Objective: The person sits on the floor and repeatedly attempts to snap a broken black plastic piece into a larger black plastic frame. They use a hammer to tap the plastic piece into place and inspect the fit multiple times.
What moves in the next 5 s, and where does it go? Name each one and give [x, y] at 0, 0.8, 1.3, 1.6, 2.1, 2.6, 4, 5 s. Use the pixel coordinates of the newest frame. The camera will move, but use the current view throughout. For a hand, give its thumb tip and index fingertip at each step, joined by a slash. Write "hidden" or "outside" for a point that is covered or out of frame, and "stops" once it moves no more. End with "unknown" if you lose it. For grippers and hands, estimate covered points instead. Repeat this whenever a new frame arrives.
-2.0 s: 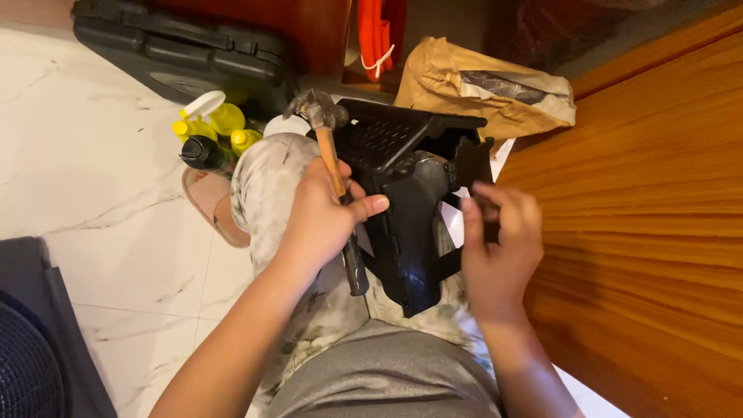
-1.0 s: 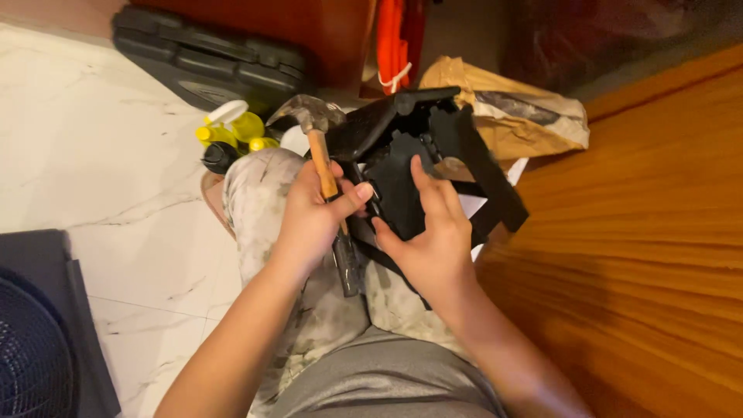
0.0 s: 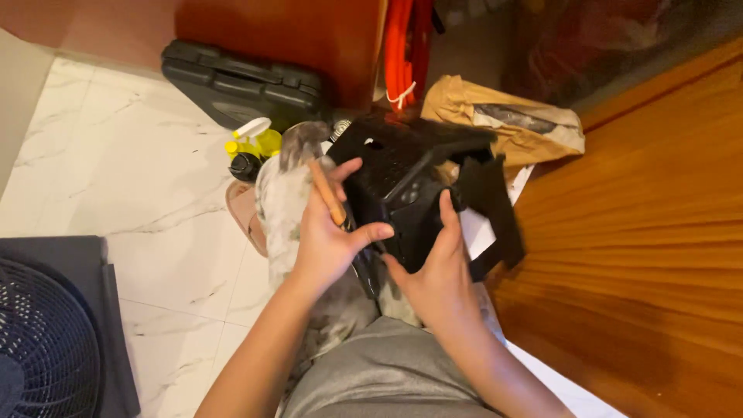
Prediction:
claw hammer with wooden handle and black grip: [338, 216] [352, 204] [281, 148] [274, 203] [287, 209] [253, 219] [320, 211] [320, 224]
black plastic folding step stool: [420, 192] [427, 194] [429, 128] [430, 163] [438, 157] [419, 148] [396, 258] [387, 264]
left hand: [392, 236]/[351, 168] [395, 228]/[367, 155] [351, 180]/[291, 118] [346, 256]/[293, 151] [353, 252]/[301, 168] [340, 278]/[262, 175] [381, 232]/[330, 189] [366, 215]/[331, 208]
right hand: [387, 259]/[453, 192] [387, 273]/[433, 218] [422, 237]/[434, 163] [440, 290]/[430, 211] [471, 262]/[513, 211] [537, 262]/[540, 189] [393, 270]/[411, 217] [388, 251]/[397, 235]

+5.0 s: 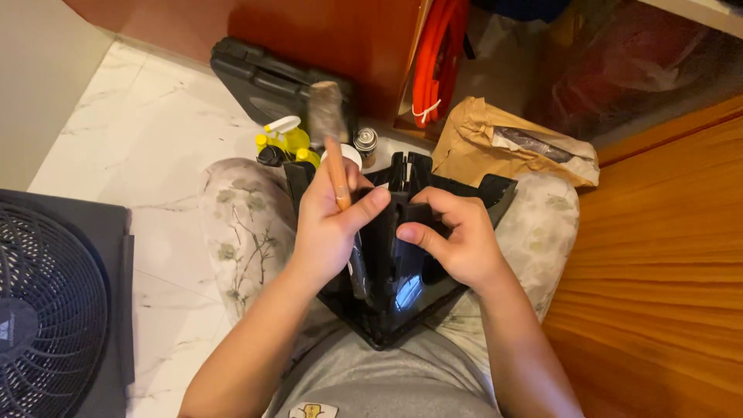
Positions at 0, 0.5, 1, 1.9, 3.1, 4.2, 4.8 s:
claw hammer with wooden handle and black grip: [342, 197] [337, 202] [344, 208] [364, 197] [372, 196] [348, 171] [316, 205]
black plastic folding step stool: [397, 244] [398, 246] [400, 249] [379, 256] [373, 281] [416, 219] [415, 215]
left hand: [385, 195]/[355, 185] [380, 199]/[353, 185] [385, 205]/[357, 195] [385, 190]/[360, 189] [412, 233]/[380, 186] [409, 196]/[360, 157] [384, 231]/[327, 188]
right hand: [399, 233]/[409, 221] [402, 236]/[411, 230] [401, 229]/[412, 223] [402, 159]/[407, 165] [411, 276]/[396, 221] [408, 261]/[414, 216] [387, 280]/[385, 237]

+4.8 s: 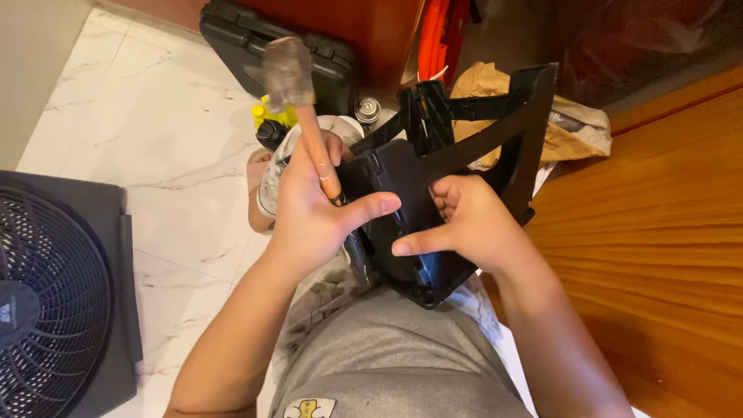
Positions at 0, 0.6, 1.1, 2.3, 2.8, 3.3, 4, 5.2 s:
claw hammer with wooden handle and black grip: [326, 176] [357, 128] [364, 121] [350, 199] [346, 204] [357, 214] [366, 214] [277, 212]
black plastic folding step stool: [432, 186] [443, 183] [447, 193] [471, 173] [476, 184] [477, 190] [505, 186] [454, 108]
left hand: [399, 203]/[337, 157] [425, 162]/[372, 104] [419, 144]/[389, 97] [406, 238]/[381, 187] [398, 243]/[375, 192] [404, 247]/[370, 208] [434, 245]/[386, 208] [295, 197]/[286, 202]
right hand: [402, 254]/[398, 210] [430, 226]/[424, 181] [424, 217]/[416, 181] [401, 194]/[400, 184] [404, 214]/[395, 200] [422, 253]/[404, 197] [450, 233]/[455, 182] [436, 203]/[451, 144]

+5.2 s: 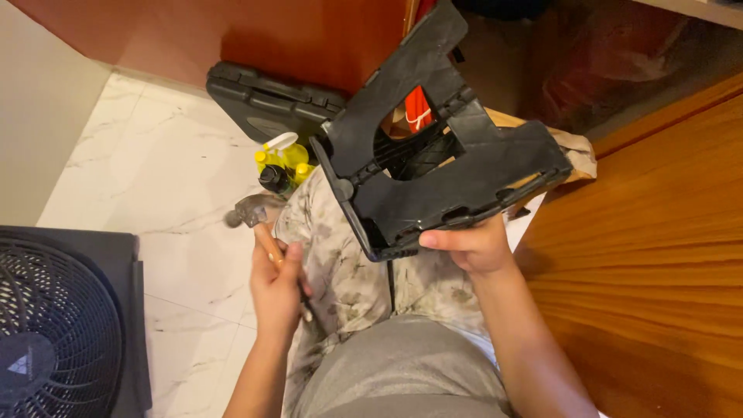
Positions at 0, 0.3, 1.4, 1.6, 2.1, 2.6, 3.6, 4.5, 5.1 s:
claw hammer with wooden handle and black grip: [279, 260] [319, 281] [386, 308] stops
black plastic folding step stool: [435, 157] [482, 129] [409, 191] [402, 187] [417, 196] [420, 185] [434, 206] [427, 216] [414, 195]
left hand: [295, 243]/[286, 247] [330, 261]/[334, 268] [478, 178]/[470, 113] [490, 149]/[463, 133] [520, 190]/[484, 158] [520, 214]/[507, 156] [492, 213]/[473, 163] [482, 218]/[455, 181] [457, 157]/[421, 135]
right hand: [426, 243]/[435, 189] [494, 221]/[500, 151] [455, 261]/[426, 178] [453, 247]/[440, 186] [533, 150]/[502, 148] [532, 147]/[507, 158] [593, 70]/[530, 138] [550, 86]/[502, 133] [529, 174]/[504, 182]

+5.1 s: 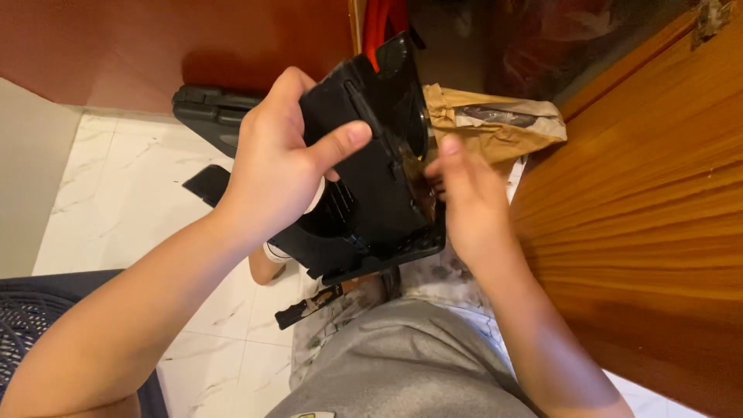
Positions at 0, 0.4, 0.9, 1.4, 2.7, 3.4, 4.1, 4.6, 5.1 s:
left hand: [369, 128]/[331, 113] [372, 133]/[347, 125] [369, 144]/[320, 119] [375, 180]/[307, 128] [341, 186]/[287, 154] [349, 191]/[287, 156] [349, 181]/[282, 164] [339, 191]/[266, 177] [350, 185]/[281, 166]
right hand: [453, 135]/[439, 148] [421, 126]/[387, 161] [408, 116]/[399, 161] [392, 112]/[398, 163] [391, 112]/[401, 165] [394, 105]/[397, 157] [405, 102]/[398, 159] [419, 87]/[411, 140] [410, 93]/[397, 141]

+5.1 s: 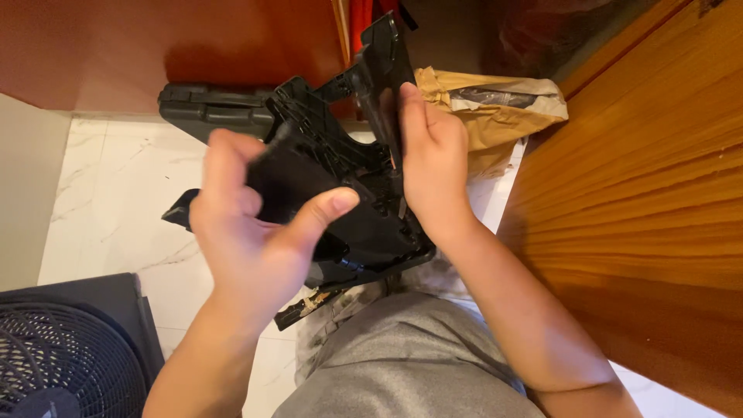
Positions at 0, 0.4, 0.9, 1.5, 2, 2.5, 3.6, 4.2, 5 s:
black plastic folding step stool: [329, 174] [327, 172] [325, 170] [333, 168] [315, 164] [330, 162] [335, 152] [323, 139] [326, 140]
left hand: [351, 190]/[277, 175] [344, 176]/[271, 174] [364, 165]/[287, 158] [359, 182]/[288, 161] [308, 135]/[247, 133] [318, 173]/[252, 166] [320, 174]/[210, 118] [362, 193]/[340, 172] [381, 197]/[347, 166]
right hand: [410, 87]/[398, 138] [421, 87]/[405, 138] [430, 81]/[401, 131] [389, 100]/[394, 155] [369, 130]/[377, 176] [379, 95]/[386, 149] [401, 73]/[391, 120] [392, 95]/[384, 112] [466, 77]/[416, 115]

